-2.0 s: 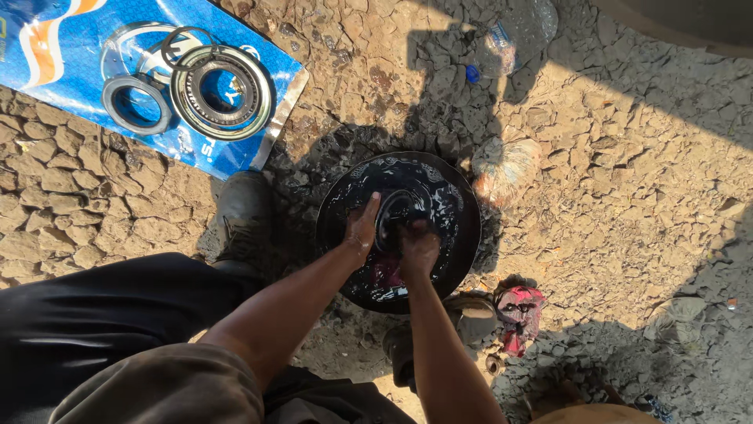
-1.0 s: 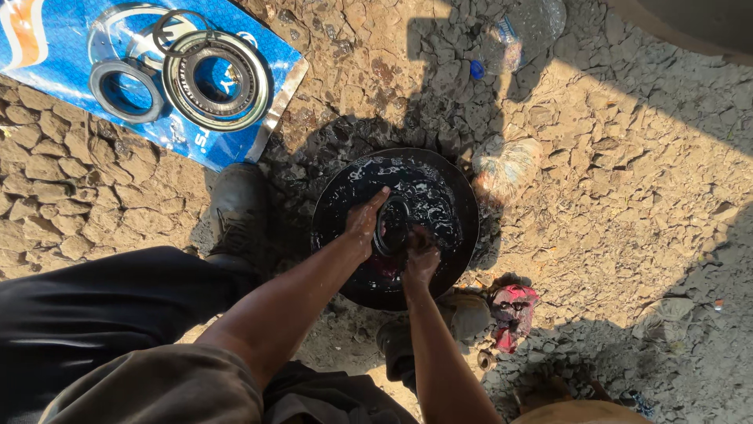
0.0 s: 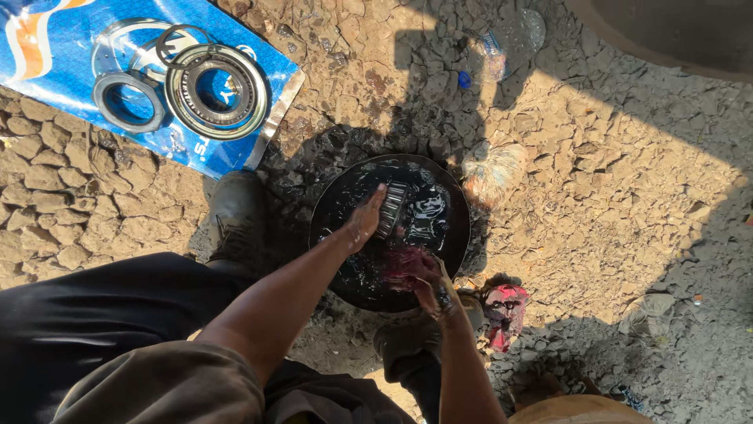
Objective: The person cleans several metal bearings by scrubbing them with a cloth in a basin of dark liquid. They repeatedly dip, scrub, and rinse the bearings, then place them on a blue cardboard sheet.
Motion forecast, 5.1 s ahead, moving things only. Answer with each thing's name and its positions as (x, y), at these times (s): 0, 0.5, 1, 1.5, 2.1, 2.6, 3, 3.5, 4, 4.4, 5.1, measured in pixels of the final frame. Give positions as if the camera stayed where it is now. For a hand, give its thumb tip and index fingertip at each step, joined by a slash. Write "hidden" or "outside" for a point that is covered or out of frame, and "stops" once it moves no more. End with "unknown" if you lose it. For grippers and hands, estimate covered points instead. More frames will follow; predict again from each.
tapered steel roller bearing: (391, 211) (402, 257) (415, 287) (405, 291) (405, 293) (410, 302) (416, 302) (427, 313) (413, 283) (380, 243) (396, 221)
wet dark red scrubbing cloth: (407, 266) (423, 277) (418, 236) (421, 243) (417, 248) (425, 264) (424, 244) (417, 242) (416, 259) (420, 250) (439, 229)
left hand: (380, 194)/(379, 198) (418, 277)/(408, 242) (400, 294)/(408, 260) (397, 293)/(399, 264) (401, 289)/(399, 261) (408, 296)/(405, 268) (410, 303)/(411, 275) (404, 311)/(401, 283) (409, 283)/(404, 260) (390, 222)/(382, 220) (391, 203)/(387, 188)
right hand: (418, 263)/(404, 249) (408, 266)/(428, 254) (426, 214)/(413, 212) (414, 237)/(412, 235) (416, 241)/(417, 234) (418, 266)/(416, 252) (444, 224)/(425, 226) (428, 222)/(416, 221) (416, 248)/(396, 240) (422, 246)/(434, 227) (417, 241)/(446, 215)

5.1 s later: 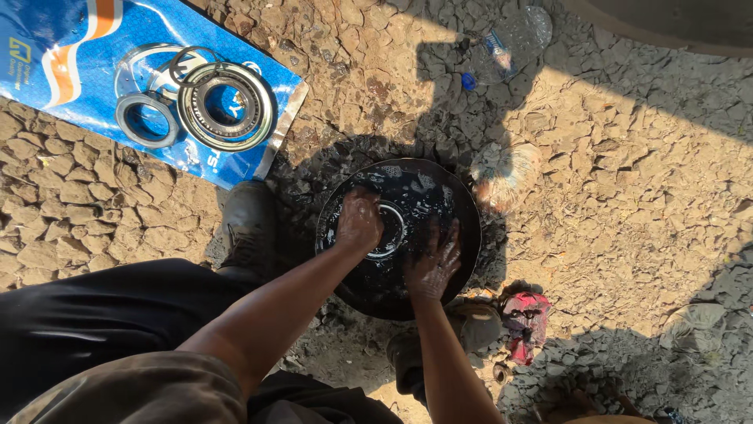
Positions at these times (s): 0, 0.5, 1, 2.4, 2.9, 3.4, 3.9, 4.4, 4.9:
tapered steel roller bearing: (379, 230) (375, 242) (375, 242) (375, 242) (372, 251) (371, 241) (384, 291) outside hidden
wet dark red scrubbing cloth: (428, 237) (402, 249) (428, 243) (428, 252) (390, 243) (406, 286) (387, 317) stops
left hand: (380, 211)/(377, 196) (384, 196)/(415, 208) (424, 226)/(423, 234) (359, 227)/(355, 226) (356, 233)/(358, 213) (366, 265)/(366, 263) (387, 233)/(377, 244) (405, 303)/(403, 282) (395, 329)/(434, 327)
right hand: (409, 250)/(438, 222) (410, 252)/(408, 240) (438, 236)/(425, 224) (418, 263)/(425, 242) (395, 234)/(391, 230) (416, 284)/(427, 276) (449, 271)/(436, 261) (455, 332)/(435, 314) unknown

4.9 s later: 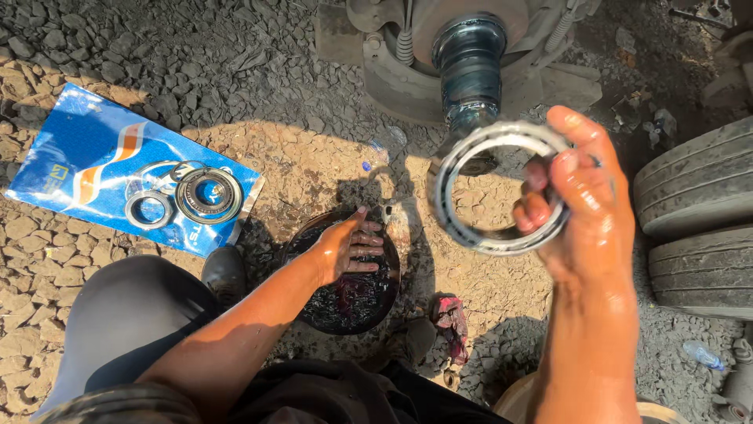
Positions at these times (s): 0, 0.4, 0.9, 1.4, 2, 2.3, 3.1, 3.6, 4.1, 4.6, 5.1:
tapered steel roller bearing: (500, 188) (516, 85) (507, 86) (507, 84) (528, 90) (515, 92) (487, 212) (540, 85) (532, 96) (533, 85) (438, 238)
left hand: (359, 208)/(379, 228) (357, 222)/(365, 238) (361, 237)/(369, 249) (363, 239)/(370, 249) (366, 239)/(369, 252) (384, 207)/(401, 203) (395, 205)/(393, 175) (369, 214)/(372, 209) (367, 220)/(370, 220) (373, 214)/(377, 216) (370, 236)/(379, 220)
right hand: (561, 166)/(548, 138) (565, 39)/(558, 57) (564, 50)/(555, 64) (564, 51)/(558, 64) (567, 70)/(552, 81) (565, 72)/(573, 59) (472, 204)/(495, 160) (582, 63)/(578, 63) (584, 77)/(578, 77) (591, 67)/(586, 66) (473, 244)/(491, 225)

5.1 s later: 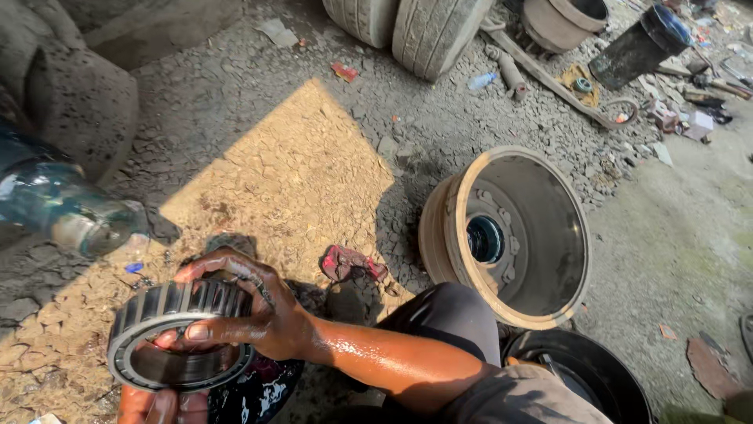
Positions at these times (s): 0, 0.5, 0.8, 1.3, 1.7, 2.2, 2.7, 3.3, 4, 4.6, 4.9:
tapered steel roller bearing: (182, 336) (176, 326) (186, 324) (226, 369) (228, 385) (225, 375) (42, 204) outside outside (178, 364) (194, 354)
left hand: (163, 381)/(162, 346) (163, 329)/(138, 330) (176, 324)/(138, 322) (220, 363)/(209, 357) (226, 386)/(205, 368) (222, 381)/(200, 348) (220, 344)/(217, 332) (219, 358)/(221, 351) (191, 352)/(203, 346) (184, 363)/(169, 337) (190, 360)/(144, 327)
right hand: (188, 326)/(189, 278) (255, 323)/(254, 325) (268, 355)/(262, 354) (244, 336)/(228, 322) (228, 399)/(209, 363) (220, 387)/(207, 354) (31, 123)/(29, 115) outside (17, 38)/(21, 57) (183, 370)/(170, 308) (170, 371)/(145, 330)

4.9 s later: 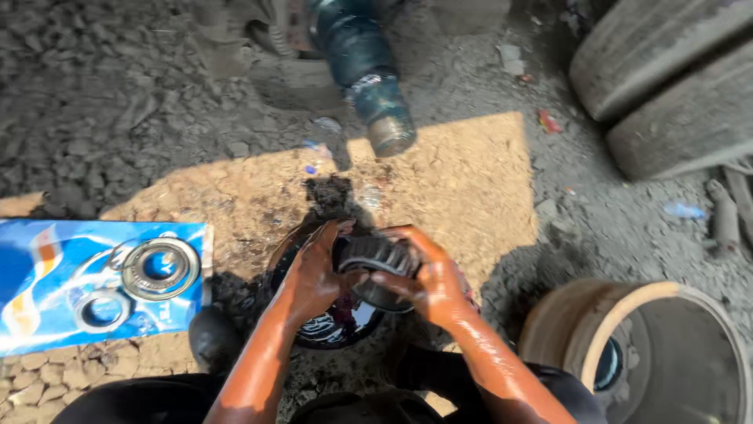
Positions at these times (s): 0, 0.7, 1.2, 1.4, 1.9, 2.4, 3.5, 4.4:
tapered steel roller bearing: (379, 271) (414, 41) (416, 76) (379, 213) (377, 250) (408, 50) (385, 258) (425, 286)
left hand: (361, 272)/(346, 228) (357, 264)/(352, 254) (360, 254)/(362, 239) (359, 262)/(361, 234) (318, 249)/(320, 222) (333, 235)/(340, 236) (329, 216)/(378, 246) (422, 266)/(433, 270)
right hand: (377, 272)/(382, 234) outside (462, 37)/(457, 26) (411, 212)/(436, 167) (378, 259)/(386, 211) outside/(452, 9) (429, 239)/(416, 231) (439, 250)/(422, 242)

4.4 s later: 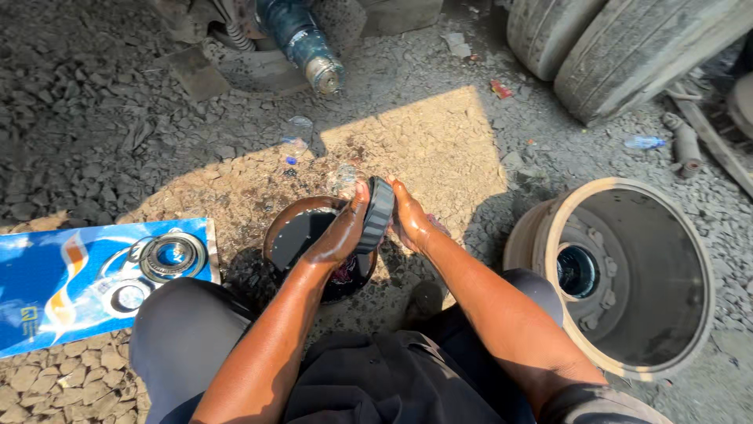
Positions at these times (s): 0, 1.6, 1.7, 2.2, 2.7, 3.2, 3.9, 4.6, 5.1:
tapered steel roller bearing: (374, 216) (369, 219) (363, 223) (349, 241) (332, 228) (332, 230) (323, 238) (351, 232) (357, 216)
wet dark red scrubbing cloth: (345, 271) hidden hidden hidden hidden hidden (351, 241) (342, 209) (351, 202)
left hand: (350, 181)/(375, 198) (369, 238)/(371, 232) (364, 232)/(364, 224) (332, 219)/(333, 227) (321, 197)/(324, 229) (299, 212)/(323, 219) (309, 221)/(325, 236) (341, 222)/(354, 221) (366, 220)/(368, 231)
right hand: (383, 187)/(372, 188) (398, 185)/(368, 200) (391, 190)/(363, 209) (362, 224)/(353, 226) (362, 236)/(361, 235) (348, 255)/(346, 244) (356, 236)/(351, 234) (336, 212)/(333, 207) (354, 196)/(346, 202)

